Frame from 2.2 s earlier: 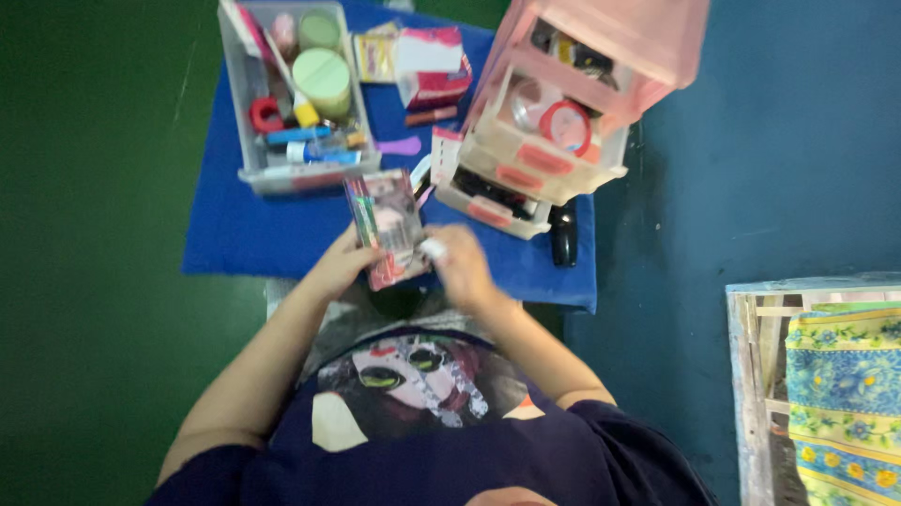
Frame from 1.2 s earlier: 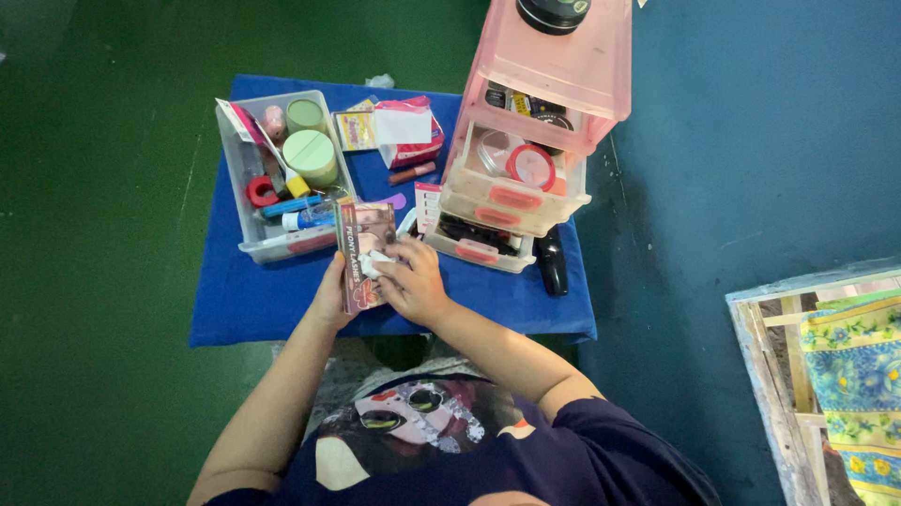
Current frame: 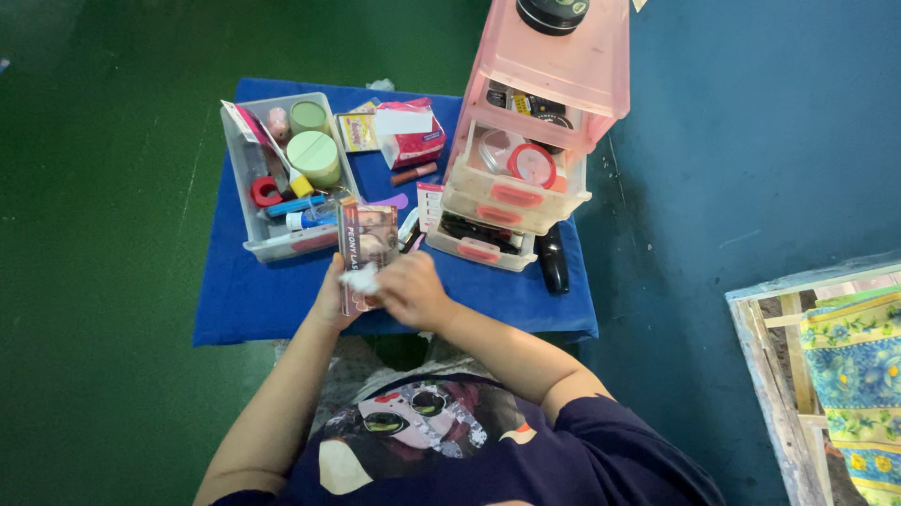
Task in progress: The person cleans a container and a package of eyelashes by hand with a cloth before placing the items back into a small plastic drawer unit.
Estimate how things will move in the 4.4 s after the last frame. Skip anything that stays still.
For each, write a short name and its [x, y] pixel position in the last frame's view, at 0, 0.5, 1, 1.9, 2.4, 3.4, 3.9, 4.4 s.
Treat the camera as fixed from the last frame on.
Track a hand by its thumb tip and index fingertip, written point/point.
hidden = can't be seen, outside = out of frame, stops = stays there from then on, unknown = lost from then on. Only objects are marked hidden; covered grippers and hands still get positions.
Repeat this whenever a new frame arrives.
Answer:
small white wiping cloth: [359, 280] [359, 241] [358, 276] [355, 227] [396, 225] [350, 301] [382, 293] [395, 279]
right hand: [378, 294]/[376, 280] [370, 259]/[367, 245] [369, 294]/[366, 281] [358, 235]/[357, 215] [394, 229]/[396, 218] [358, 317]/[355, 306] [379, 303]/[382, 294] [391, 284]/[395, 277]

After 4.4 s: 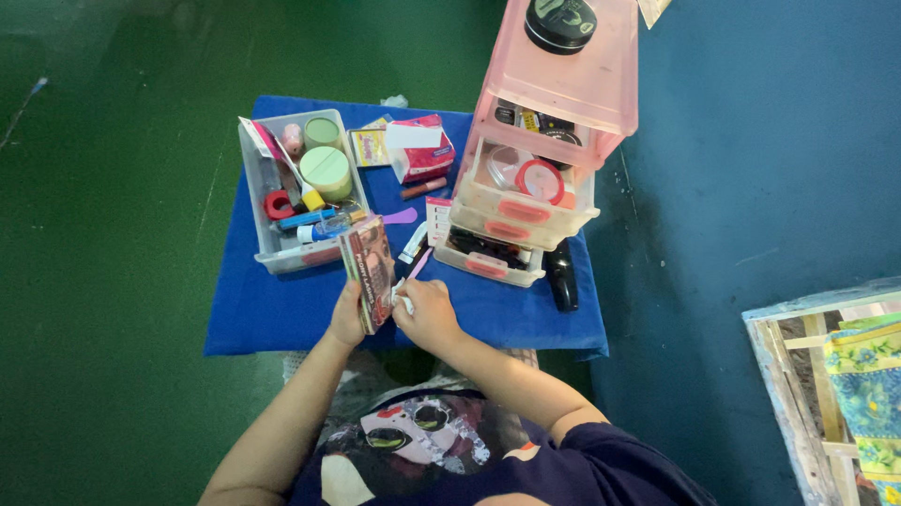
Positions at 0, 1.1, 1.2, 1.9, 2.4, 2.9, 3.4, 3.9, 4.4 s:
holographic false eyelash box: [369, 273] [406, 268] [407, 272] [411, 264] [380, 262] [368, 286] [394, 290] [392, 288] [383, 292]
small white wiping cloth: [400, 298] [444, 279] [441, 275] [430, 308] [376, 298] [366, 293] [373, 262] [394, 288] [395, 285]
left hand: [352, 279]/[381, 260] [406, 291]/[378, 269] [408, 294]/[383, 281] [428, 295]/[404, 241] [343, 274]/[384, 248] [326, 280]/[374, 256] [353, 267]/[396, 255] [351, 263]/[398, 253] [348, 260]/[391, 256]
right hand: [396, 302]/[400, 296] [450, 277]/[451, 264] [449, 275]/[449, 263] [427, 304]/[427, 299] [384, 312]/[384, 301] [376, 307]/[374, 297] [382, 280]/[374, 267] [409, 306]/[398, 295] [394, 292]/[394, 285]

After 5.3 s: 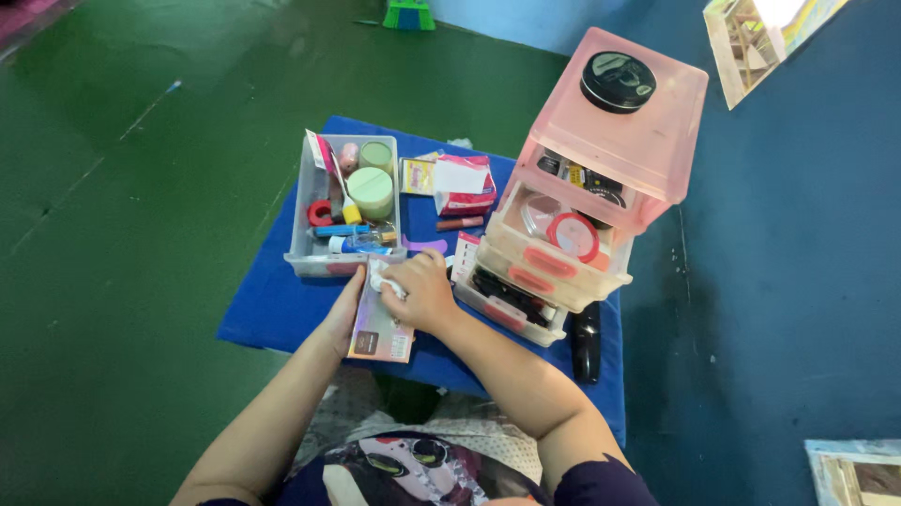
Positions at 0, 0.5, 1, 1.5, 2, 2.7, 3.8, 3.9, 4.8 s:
holographic false eyelash box: [384, 312] [391, 263] [392, 271] [384, 270] [385, 266] [382, 271] [276, 388] [254, 374] [294, 431]
small white wiping cloth: [384, 281] [376, 290] [381, 264] [361, 268] [363, 268] [387, 299] [353, 348] [340, 365] [376, 341]
left hand: [360, 265]/[398, 273] [353, 246]/[398, 244] [357, 242]/[398, 242] [349, 243]/[398, 246] [357, 240]/[399, 247] [352, 255]/[400, 253] [316, 364]/[301, 326] [302, 386]/[252, 331] [319, 421]/[307, 368]
right hand: [384, 288]/[386, 277] [380, 304]/[379, 293] [384, 281]/[385, 267] [362, 291]/[365, 286] [361, 297]/[362, 293] [383, 308]/[388, 294] [357, 361]/[359, 373] [347, 378]/[353, 375] [373, 362]/[377, 368]

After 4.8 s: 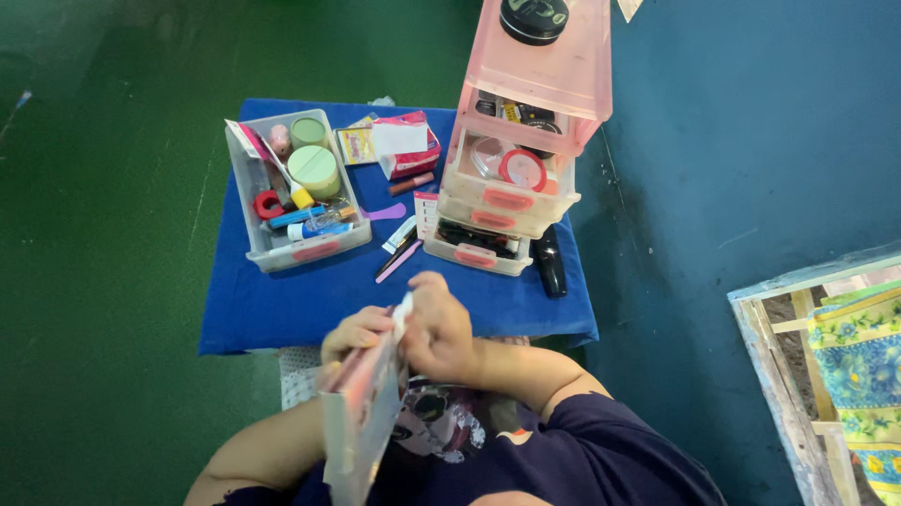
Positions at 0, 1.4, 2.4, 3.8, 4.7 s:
holographic false eyelash box: [363, 410] [351, 326] [384, 278] [355, 291] [381, 285]
small white wiping cloth: [403, 312] [384, 330] [399, 296] [373, 334] [401, 333]
left hand: [379, 396]/[359, 352] [406, 327]/[381, 288] [372, 328]/[384, 243] [331, 331]/[351, 254] [395, 326]/[353, 252]
right hand: [406, 332]/[411, 336] [392, 341]/[393, 344] [397, 312]/[404, 303] [371, 343]/[376, 332] [398, 304]/[397, 295]

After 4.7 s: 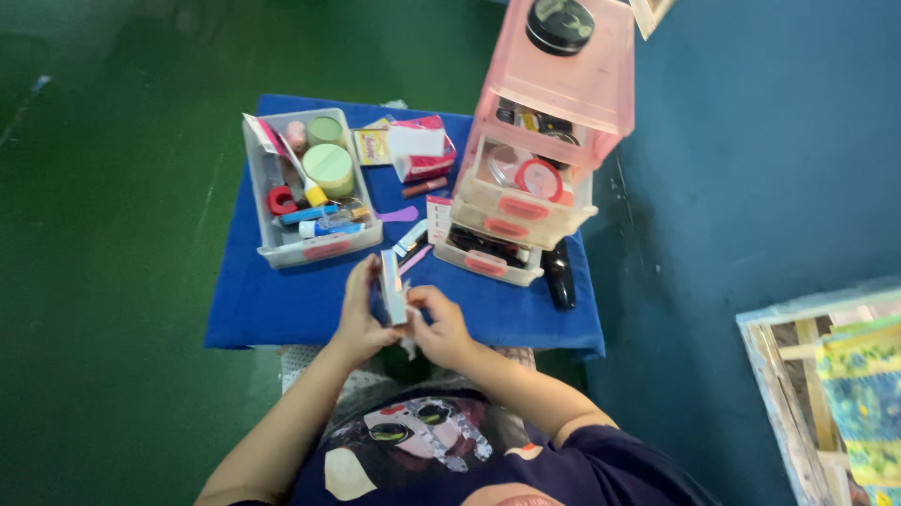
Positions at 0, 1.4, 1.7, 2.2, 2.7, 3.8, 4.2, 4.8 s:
small white wiping cloth: [408, 337] [404, 293] [406, 286] [405, 292] [412, 275] [396, 270] [422, 284] [425, 256]
left hand: [404, 330]/[368, 254] [412, 331]/[391, 254] [409, 328]/[393, 253] [415, 323]/[404, 261] [418, 324]/[399, 258] [391, 325]/[401, 270] [371, 322]/[392, 264] [396, 346]/[401, 260]
right hand: [408, 309]/[407, 299] [417, 306]/[409, 295] [409, 297]/[403, 286] [408, 301]/[402, 289] [417, 281]/[411, 271] [399, 278]/[396, 263] [430, 282]/[429, 265] [421, 262]/[425, 252]

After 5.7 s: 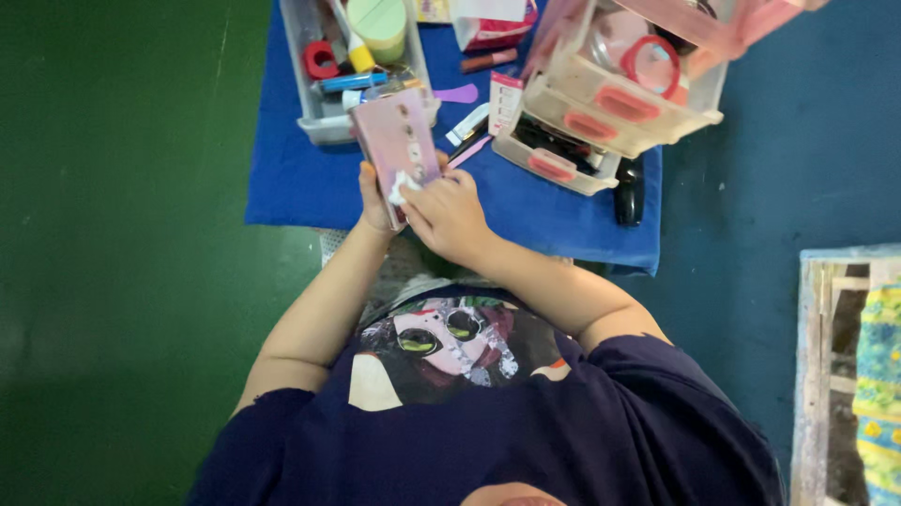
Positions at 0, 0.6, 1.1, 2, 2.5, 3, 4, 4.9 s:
holographic false eyelash box: [397, 152] [415, 149] [408, 163] [403, 170] [402, 167] [399, 161] [390, 149] [322, 50]
small white wiping cloth: [403, 187] [398, 190] [387, 204] [417, 167] [423, 173] [428, 182] [433, 196] [440, 197]
left hand: [356, 171]/[430, 155] [377, 145]/[427, 139] [365, 154]/[418, 144] [369, 151]/[416, 142] [366, 153]/[410, 142] [359, 147]/[406, 140] [350, 158]/[399, 126] [335, 58]/[286, 23]
right hand: [407, 207]/[404, 189] [412, 206]/[393, 186] [404, 225]/[385, 206] [431, 185]/[418, 163] [432, 196]/[427, 175] [436, 196]/[430, 181] [428, 221]/[425, 190] [431, 204]/[436, 194]

